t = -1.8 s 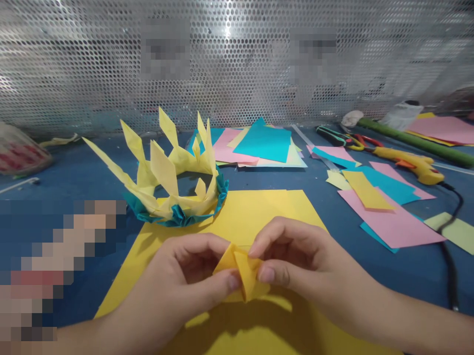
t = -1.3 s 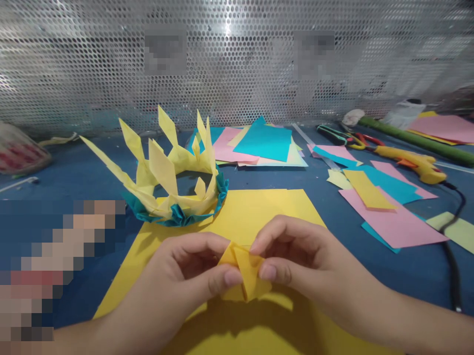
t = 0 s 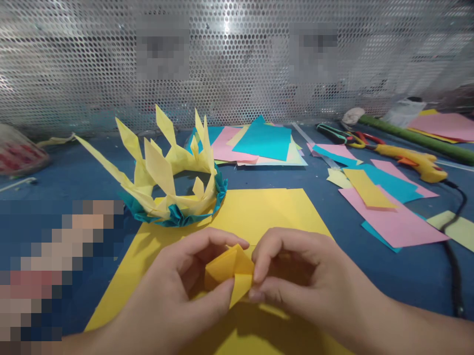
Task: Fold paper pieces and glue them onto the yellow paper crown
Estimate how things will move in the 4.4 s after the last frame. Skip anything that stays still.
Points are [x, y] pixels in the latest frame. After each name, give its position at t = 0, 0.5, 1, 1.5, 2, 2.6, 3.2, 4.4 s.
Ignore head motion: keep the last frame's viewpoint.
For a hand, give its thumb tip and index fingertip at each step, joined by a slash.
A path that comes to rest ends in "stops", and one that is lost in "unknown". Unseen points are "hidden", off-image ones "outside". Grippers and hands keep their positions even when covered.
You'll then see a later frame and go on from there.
small folded yellow origami piece: [232, 273] [233, 262] [236, 262] [239, 255] [241, 269] [244, 266] [245, 261] [251, 262]
left hand: [245, 279]/[250, 253] [249, 273]/[238, 243] [247, 278]/[238, 241] [248, 272]/[236, 239] [252, 288]/[242, 270] [248, 267]/[232, 284] [236, 257]/[236, 256] [234, 253]/[238, 250]
right hand: [238, 302]/[260, 289] [234, 300]/[262, 271] [241, 295]/[278, 269] [236, 289]/[286, 266] [231, 303]/[253, 285] [242, 287]/[266, 283] [233, 281]/[279, 275] [234, 284]/[254, 267]

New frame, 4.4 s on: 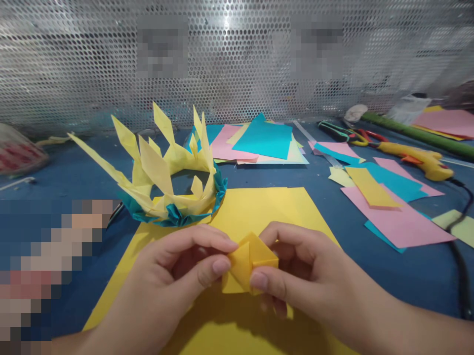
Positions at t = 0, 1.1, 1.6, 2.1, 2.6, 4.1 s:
small folded yellow origami piece: [250, 263] [254, 279] [258, 281] [261, 284] [259, 274] [254, 270]
left hand: [233, 254]/[236, 251] [249, 289]/[246, 258] [251, 289]/[240, 258] [252, 284]/[244, 253] [254, 284]/[247, 263] [249, 287]/[221, 290]
right hand: [232, 287]/[253, 268] [268, 286]/[252, 258] [274, 270]/[242, 295] [269, 285]/[231, 282] [257, 270]/[248, 271] [243, 291]/[254, 286]

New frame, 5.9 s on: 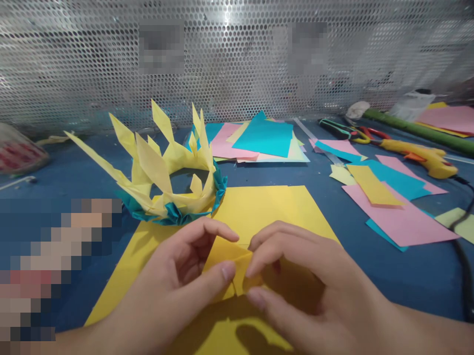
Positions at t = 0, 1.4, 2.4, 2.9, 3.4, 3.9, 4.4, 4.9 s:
small folded yellow origami piece: [233, 266] [236, 275] [237, 279] [243, 283] [239, 262] [238, 264] [234, 256] [236, 267]
left hand: [236, 258]/[233, 245] [240, 273]/[244, 262] [236, 261]/[226, 262] [241, 274]/[243, 262] [236, 262]/[223, 242] [245, 269]/[244, 249] [235, 248]/[229, 225] [240, 277]/[235, 241]
right hand: [254, 285]/[252, 289] [246, 288]/[249, 265] [255, 261]/[256, 230] [259, 253]/[240, 228] [252, 277]/[254, 279] [262, 268]/[251, 279] [255, 264]/[248, 276] [244, 282]/[294, 290]

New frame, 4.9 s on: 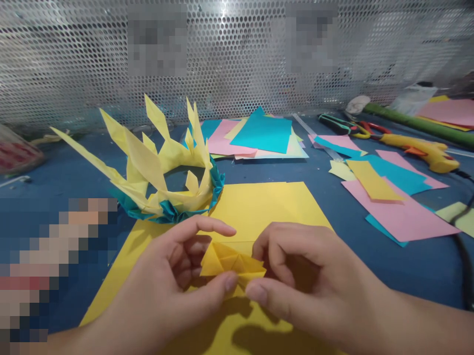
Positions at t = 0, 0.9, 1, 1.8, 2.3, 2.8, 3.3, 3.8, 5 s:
small folded yellow origami piece: [233, 265] [235, 267] [236, 268] [236, 273] [239, 274] [232, 274] [241, 283] [237, 271] [249, 274]
left hand: [238, 274]/[232, 239] [249, 280]/[248, 281] [249, 284]/[244, 287] [247, 289]/[250, 277] [242, 271]/[224, 311] [243, 272]/[235, 291] [239, 260]/[244, 284] [241, 253]/[221, 250] [262, 273]/[248, 244]
right hand: [240, 280]/[291, 288] [259, 262]/[245, 268] [256, 263]/[245, 266] [252, 266]/[246, 280] [250, 273]/[257, 288] [236, 295]/[251, 291] [253, 317]/[257, 282] [238, 310]/[242, 283] [264, 274]/[256, 260]

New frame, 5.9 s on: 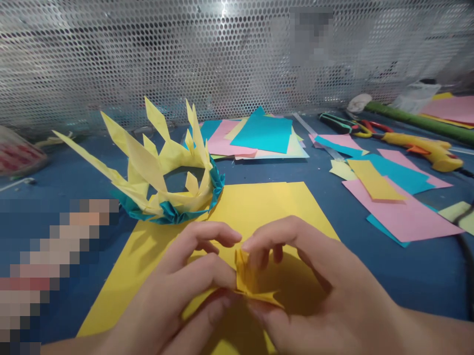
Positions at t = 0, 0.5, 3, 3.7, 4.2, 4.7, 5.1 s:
small folded yellow origami piece: [250, 279] [250, 289] [234, 319] [243, 272] [247, 261] [254, 279] [248, 280]
left hand: [229, 282]/[240, 302] [227, 291]/[236, 314] [236, 323]/[230, 296] [255, 300]/[242, 297] [227, 276]/[244, 235] [234, 278]/[229, 293] [239, 279]/[241, 286]
right hand: [251, 289]/[246, 260] [254, 296]/[241, 255] [246, 343]/[225, 314] [240, 291]/[239, 276] [247, 258]/[255, 260] [237, 308]/[238, 278] [245, 290]/[241, 285]

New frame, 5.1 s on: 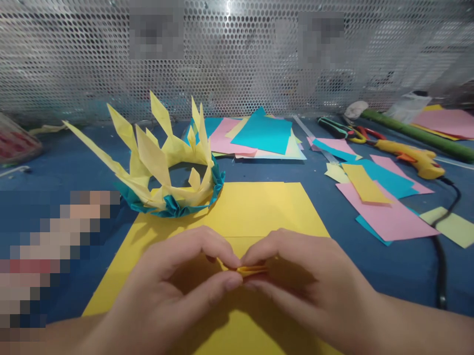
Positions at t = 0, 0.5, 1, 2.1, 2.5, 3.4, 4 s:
small folded yellow origami piece: [247, 269] [245, 274] [245, 275] [246, 283] [248, 289] [242, 265] [254, 247]
left hand: [238, 269]/[240, 274] [240, 278]/[244, 287] [231, 275]/[241, 289] [237, 276]/[239, 295] [232, 282]/[248, 298] [217, 236]/[222, 260] [227, 259]/[230, 301]
right hand: [243, 279]/[240, 274] [248, 279]/[248, 282] [249, 279]/[243, 278] [245, 283]/[241, 292] [241, 287]/[239, 299] [243, 272]/[249, 284] [252, 243]/[250, 256]

